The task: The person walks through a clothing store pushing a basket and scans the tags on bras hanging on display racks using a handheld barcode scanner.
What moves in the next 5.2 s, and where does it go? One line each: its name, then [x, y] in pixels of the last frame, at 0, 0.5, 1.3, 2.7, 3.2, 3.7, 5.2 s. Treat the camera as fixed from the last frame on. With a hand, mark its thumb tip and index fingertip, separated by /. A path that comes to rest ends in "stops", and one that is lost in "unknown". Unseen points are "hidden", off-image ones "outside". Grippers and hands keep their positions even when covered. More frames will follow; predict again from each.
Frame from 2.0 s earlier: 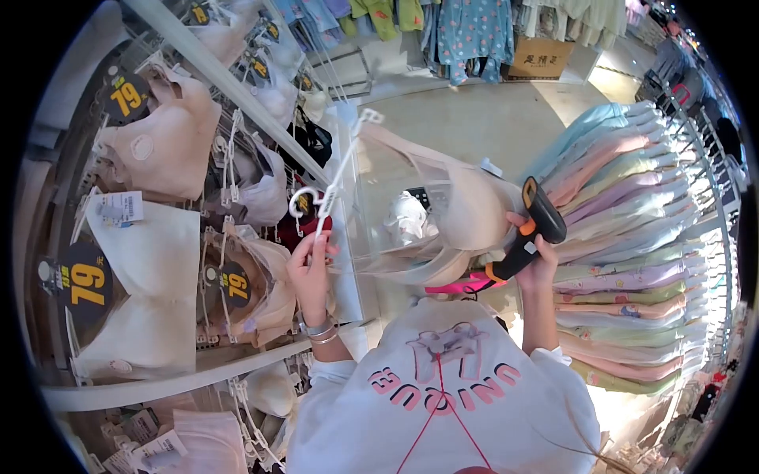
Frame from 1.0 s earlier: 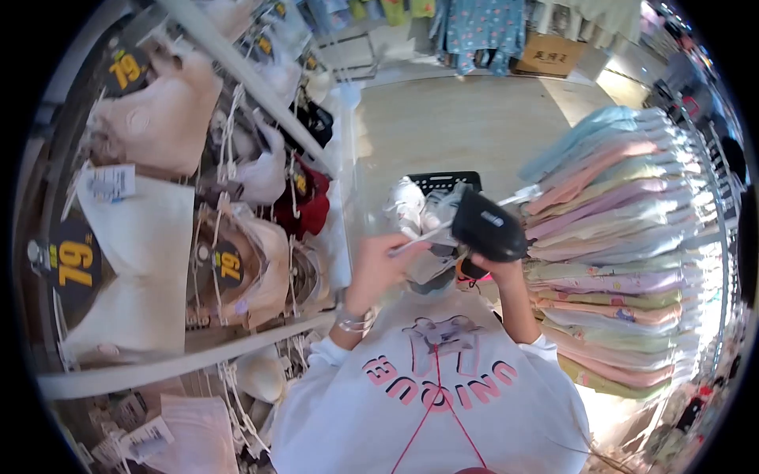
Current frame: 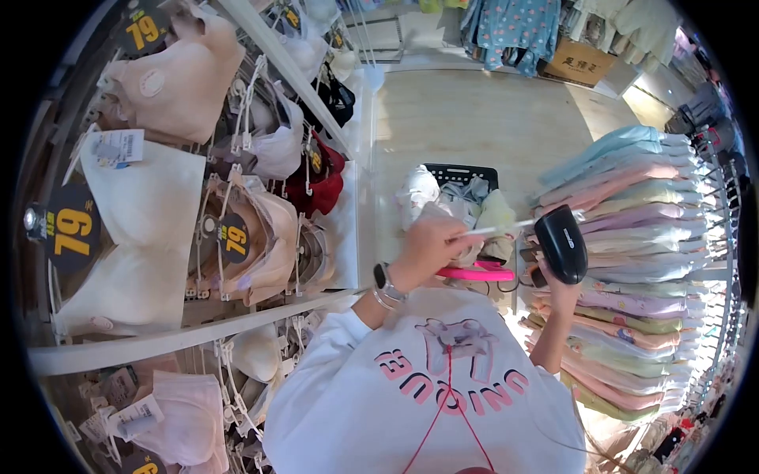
black barcode scanner: [560, 245] [520, 309] [528, 257] [459, 261] [444, 270] [455, 270] [509, 263]
white plastic hanger: [496, 230] [478, 268] [512, 191] [406, 251] [313, 231] [304, 242] hidden
left hand: [477, 239]/[459, 240] [457, 273]/[455, 264] [494, 226]/[495, 235] [394, 266]/[391, 274] [319, 248]/[327, 261] [314, 255]/[319, 268] [418, 255]/[410, 246]
right hand: [537, 261]/[566, 240] [526, 327]/[532, 304] [510, 269]/[527, 250] [466, 277]/[465, 248] [454, 287]/[452, 262] [463, 284]/[463, 261] [503, 280]/[507, 273]

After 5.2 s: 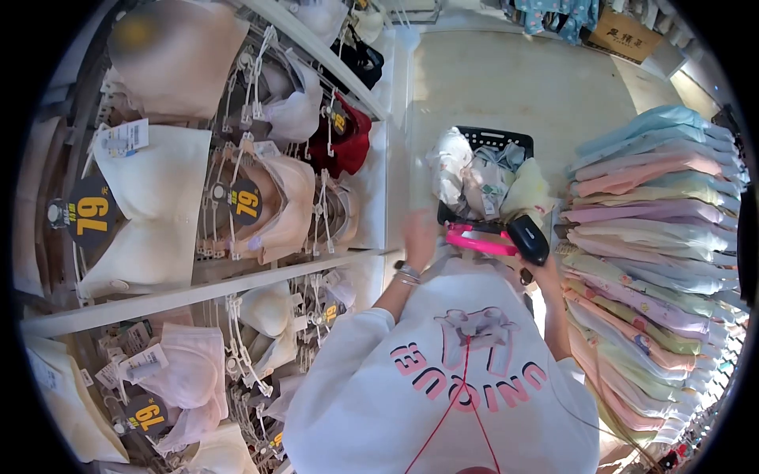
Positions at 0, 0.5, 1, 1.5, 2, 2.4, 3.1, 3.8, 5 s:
black barcode scanner: [527, 239] [532, 240] [528, 254] [473, 275] [455, 230] [490, 234] [541, 294] [551, 341] [467, 454]
black shopping basket with pink handle: [489, 180] [502, 182] [498, 189] [509, 221] [516, 251] [527, 275] [527, 317] [515, 359] [463, 449]
left hand: [432, 221]/[424, 212] [498, 234]/[481, 245] [490, 255]/[474, 258] [451, 254]/[441, 248] [481, 195]/[479, 186] [527, 210]/[523, 204] [576, 273]/[571, 269] [578, 340]/[574, 333] [485, 451]/[492, 443]
right hand: [517, 257]/[524, 250] [529, 256]/[530, 249] [519, 268]/[519, 260] [462, 288]/[466, 284] [435, 243]/[445, 238] [471, 236]/[484, 228] [537, 278]/[534, 291] [548, 327]/[545, 339] [469, 448]/[465, 451]

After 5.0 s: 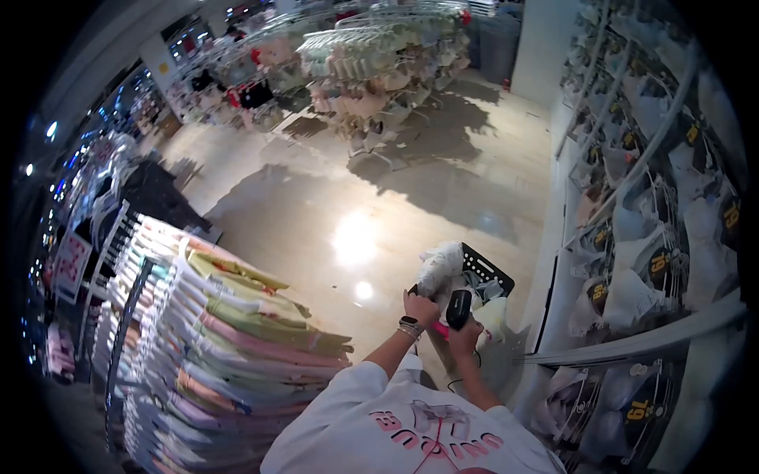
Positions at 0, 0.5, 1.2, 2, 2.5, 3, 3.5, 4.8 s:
black barcode scanner: [458, 309] [500, 258] [512, 207] [501, 157] [494, 128] [492, 107] [493, 91] [494, 68]
black shopping basket with pink handle: [465, 290] [478, 237] [496, 193] [483, 144] [480, 118] [492, 100] [493, 87] [489, 64]
left hand: [435, 305]/[425, 310] [476, 266]/[465, 271] [502, 216]/[492, 225] [494, 162]/[488, 169] [486, 129]/[481, 136] [486, 108]/[482, 112] [486, 94]/[482, 98] [489, 69]/[486, 72]
right hand: [453, 322]/[459, 317] [496, 271]/[503, 265] [513, 217]/[517, 211] [502, 163]/[506, 160] [496, 134]/[498, 132] [496, 111]/[497, 110] [496, 95]/[497, 94] [496, 70]/[497, 69]

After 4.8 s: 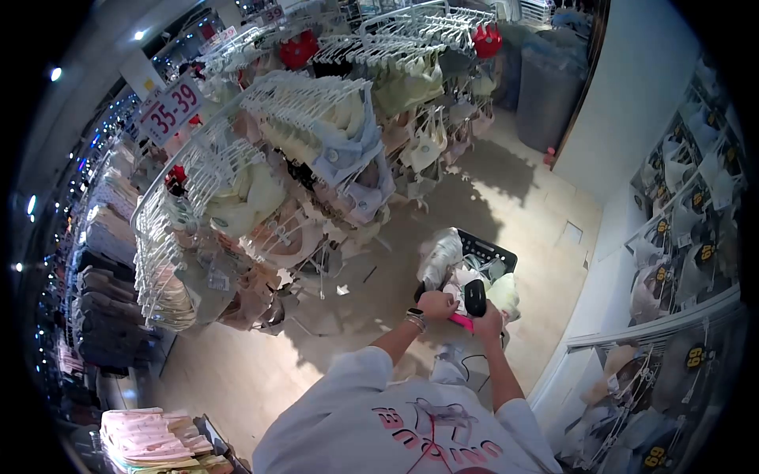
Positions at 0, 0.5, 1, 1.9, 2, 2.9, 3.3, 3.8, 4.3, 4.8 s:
black barcode scanner: [474, 297] [490, 259] [503, 227] [510, 194] [510, 191] [517, 177] [516, 181] [514, 183] [516, 180] [518, 177]
black shopping basket with pink handle: [470, 275] [494, 237] [486, 204] [476, 171] [480, 167] [495, 150] [489, 154] [490, 161] [494, 158] [498, 156]
light green bra: [409, 83] [409, 83] [409, 83] [409, 83] [409, 83] [409, 83] [409, 83] [409, 83] [418, 81] [425, 82]
left hand: [458, 303]/[449, 305] [475, 265]/[467, 268] [486, 231]/[479, 235] [494, 191]/[486, 198] [495, 188]/[485, 194] [504, 169]/[495, 172] [500, 179]/[492, 185] [447, 126]/[449, 131] [427, 87]/[401, 75] [422, 85]/[409, 80]
right hand: [475, 313]/[481, 304] [492, 273]/[497, 265] [503, 238]/[507, 232] [509, 201]/[511, 197] [509, 198]/[512, 195] [514, 182]/[519, 178] [515, 187]/[516, 180] [512, 190]/[515, 184] [516, 186]/[518, 180] [518, 183]/[524, 177]

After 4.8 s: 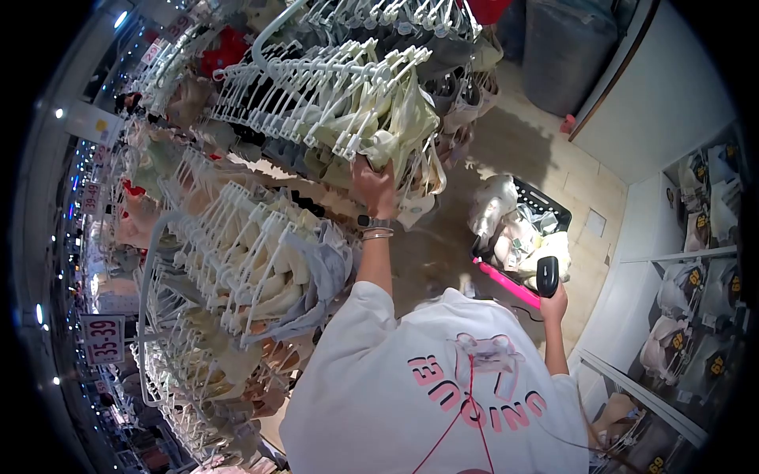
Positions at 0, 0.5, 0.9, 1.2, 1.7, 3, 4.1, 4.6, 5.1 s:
black barcode scanner: [547, 276] [547, 276] [548, 277] [547, 275] [548, 276] [558, 275] [376, 285] [365, 267] [386, 283]
light green bra: [397, 133] [394, 143] [395, 144] [386, 149] [380, 153] stops
light blue bra: [320, 284] [320, 284] [320, 284] [320, 284] [320, 284] [320, 284] [321, 291] [324, 289] [336, 304]
left hand: [392, 158]/[367, 150] [387, 169]/[370, 159] [385, 165]/[366, 152] [382, 178]/[350, 172] [512, 298]/[517, 287] [438, 283]/[436, 277] [307, 331]/[314, 325] [307, 332]/[318, 326] [325, 353]/[327, 332]
right hand: [545, 288]/[554, 276] [544, 288]/[555, 275] [546, 290]/[554, 277] [547, 289]/[553, 279] [546, 286]/[553, 282] [551, 290]/[555, 288] [365, 278]/[365, 276] [354, 263]/[353, 262] [376, 280]/[372, 278]

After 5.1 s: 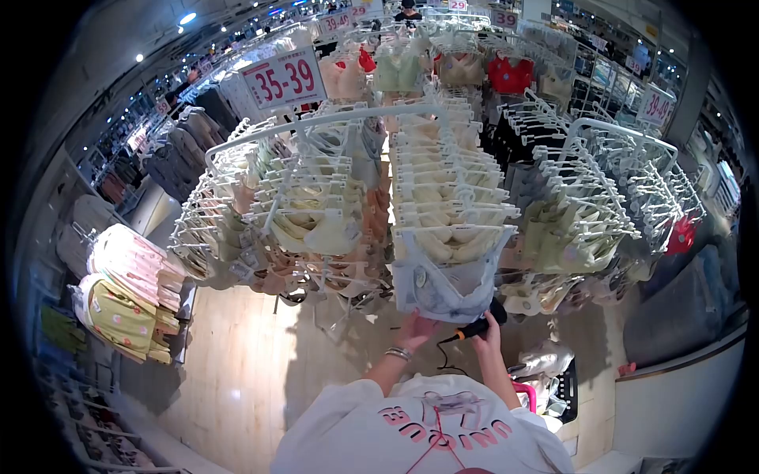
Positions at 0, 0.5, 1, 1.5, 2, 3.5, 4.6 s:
black barcode scanner: [486, 320] [485, 317] [490, 315] [490, 316] [489, 319] [437, 342] [393, 325]
light blue bra: [446, 294] [449, 289] [451, 289] [452, 288] [450, 289] [438, 277] [438, 277]
left hand: [417, 310]/[429, 300] [425, 296]/[433, 290] [434, 297]/[436, 290] [432, 294]/[435, 288] [439, 296]/[443, 292] [325, 296]/[329, 293] [295, 258]/[307, 254]
right hand: [485, 311]/[481, 308] [486, 307]/[482, 301] [485, 306]/[485, 300] [485, 307]/[487, 302] [484, 310]/[485, 304] [426, 347]/[428, 345] [385, 334]/[386, 333]

